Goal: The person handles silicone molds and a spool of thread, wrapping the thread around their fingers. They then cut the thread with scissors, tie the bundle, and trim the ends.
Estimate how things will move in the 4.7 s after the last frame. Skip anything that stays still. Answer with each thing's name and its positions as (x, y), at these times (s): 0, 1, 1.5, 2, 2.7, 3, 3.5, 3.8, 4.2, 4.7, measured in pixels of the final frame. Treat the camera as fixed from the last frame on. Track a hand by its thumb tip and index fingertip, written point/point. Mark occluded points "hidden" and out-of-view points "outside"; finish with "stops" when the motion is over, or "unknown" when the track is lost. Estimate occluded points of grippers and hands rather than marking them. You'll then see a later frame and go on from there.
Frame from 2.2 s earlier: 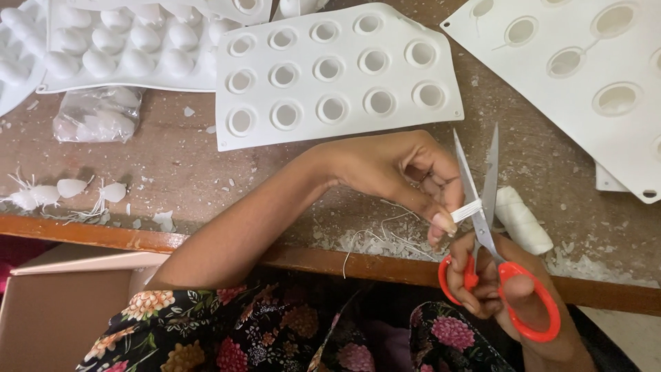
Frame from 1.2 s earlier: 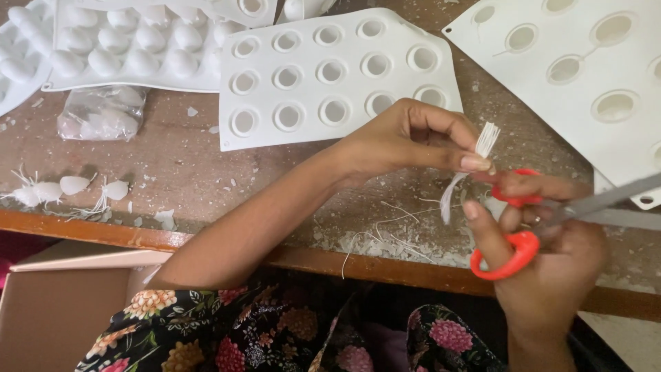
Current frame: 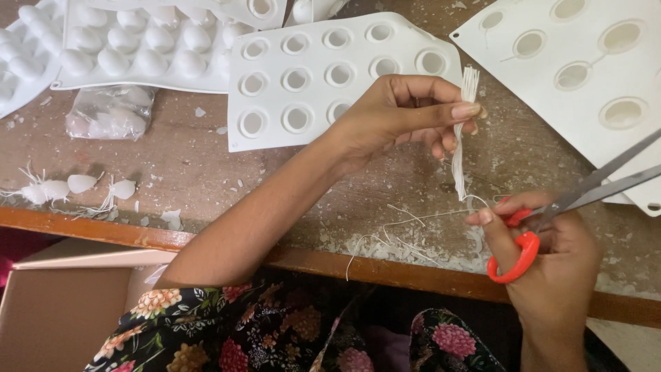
red-handled scissors: (547, 213) (559, 233) (466, 231) (468, 228) (462, 228) (462, 229) (461, 230) (460, 234) stops
white thread bundle: (464, 116) (465, 108) (475, 151) (466, 155) (461, 154) (461, 153) (448, 155) (449, 171) (448, 177) (449, 191)
loose white thread strands: (413, 222) (395, 228) stops
left hand: (461, 109)/(472, 114) (462, 111)/(466, 113) (461, 163)/(467, 157) (450, 171)/(456, 164) (448, 172)/(458, 165) (447, 173)/(455, 166) (432, 177)/(437, 167) (432, 188)/(435, 181) (433, 193)/(441, 188) (435, 206)/(444, 200)
right hand: (487, 216)/(499, 208) (622, 273)/(482, 242) (522, 242)/(412, 256) (493, 240)/(416, 251) (482, 243)/(421, 256) (475, 239)/(425, 259) (468, 244)/(428, 266) (468, 256)/(426, 273) (485, 277)/(427, 281) (505, 277)/(428, 275)

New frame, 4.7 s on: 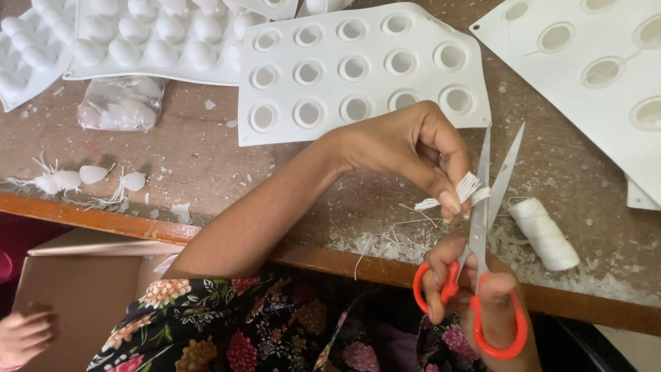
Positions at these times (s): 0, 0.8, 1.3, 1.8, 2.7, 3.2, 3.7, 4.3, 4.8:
red-handled scissors: (477, 242) (477, 239) (607, 227) (572, 217) (572, 236) stops
white thread bundle: (465, 190) (463, 200) (470, 194) (475, 173) (475, 148) (474, 169) (469, 175) (460, 186) (448, 202)
white thread bundle: (430, 204) (425, 209) (428, 205) (431, 188) (431, 170) (430, 182) (425, 185) (418, 189) (412, 195)
loose white thread strands: (401, 225) (401, 225) (401, 225) (401, 225) (500, 234) (438, 257) (485, 255) (528, 243) (538, 231)
left hand: (450, 206)/(459, 200) (445, 214)/(458, 209) (450, 208)/(452, 207) (455, 181)/(462, 183) (458, 162)/(465, 163) (458, 178)/(458, 179) (453, 185)/(450, 184) (444, 193)/(440, 193) (431, 203)/(428, 199)
right hand: (522, 283)/(439, 275) (525, 276)/(441, 270) (547, 244)/(570, 224) (578, 232)/(594, 214) (591, 241)/(574, 246) (454, 260)/(448, 241) (521, 267)/(514, 255) (569, 260)/(561, 254) (491, 238)/(488, 203)

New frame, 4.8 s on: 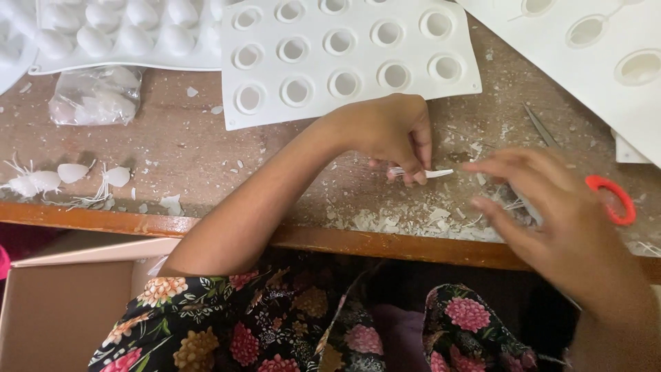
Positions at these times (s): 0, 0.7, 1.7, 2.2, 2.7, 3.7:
white thread bundle: (436, 174) (423, 187) (434, 154) stops
white thread bundle: (401, 170) (406, 166) (416, 151) stops
left hand: (420, 177)/(417, 174) (409, 172)/(426, 159) (430, 118)/(464, 93) (445, 72)/(470, 72) (470, 46)/(494, 54) (428, 95)/(455, 89)
right hand: (479, 207)/(474, 173) (449, 182)/(447, 173) (630, 214)/outside unknown

